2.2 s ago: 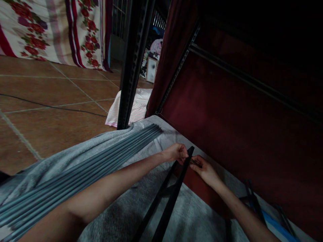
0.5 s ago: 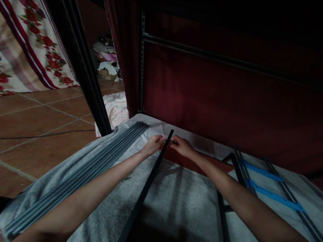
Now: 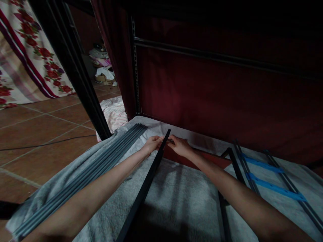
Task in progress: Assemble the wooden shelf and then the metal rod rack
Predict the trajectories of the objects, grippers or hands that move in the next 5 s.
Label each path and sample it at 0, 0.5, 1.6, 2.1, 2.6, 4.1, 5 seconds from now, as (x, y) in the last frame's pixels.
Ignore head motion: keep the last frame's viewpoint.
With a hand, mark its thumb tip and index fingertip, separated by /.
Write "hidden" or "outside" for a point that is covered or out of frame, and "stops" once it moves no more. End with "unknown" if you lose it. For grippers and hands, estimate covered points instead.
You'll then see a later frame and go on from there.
right hand: (169, 144)/(167, 141) (177, 147)/(176, 138) (224, 171)/(224, 158) (225, 171)/(224, 158) (226, 172)/(224, 159) (228, 173)/(228, 160) (228, 173)/(227, 161)

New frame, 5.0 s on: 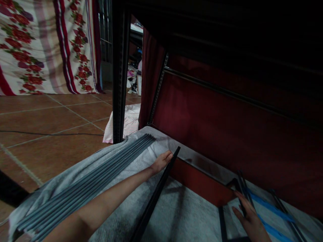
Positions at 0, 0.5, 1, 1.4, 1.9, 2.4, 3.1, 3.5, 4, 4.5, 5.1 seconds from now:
small metal hex key: (171, 155) (172, 154) (172, 153) (173, 154) (173, 155) (160, 160) (141, 169) outside outside (268, 228) (244, 195)
left hand: (173, 155)/(171, 160) (174, 155)/(172, 159) (174, 154)/(172, 159) (175, 153)/(171, 158) (174, 154)/(171, 159) (160, 159)/(158, 162) (144, 172)/(141, 173) outside (265, 236)/(260, 229) (233, 191)/(233, 186) (234, 192)/(233, 187)
right hand: (235, 207)/(234, 193) (235, 207)/(235, 194) (235, 207)/(234, 192) (234, 207)/(234, 193) (235, 208)/(234, 193) (234, 206)/(234, 192) (259, 220)/(255, 204) outside outside (271, 230)/(261, 226) (246, 197)/(241, 194)

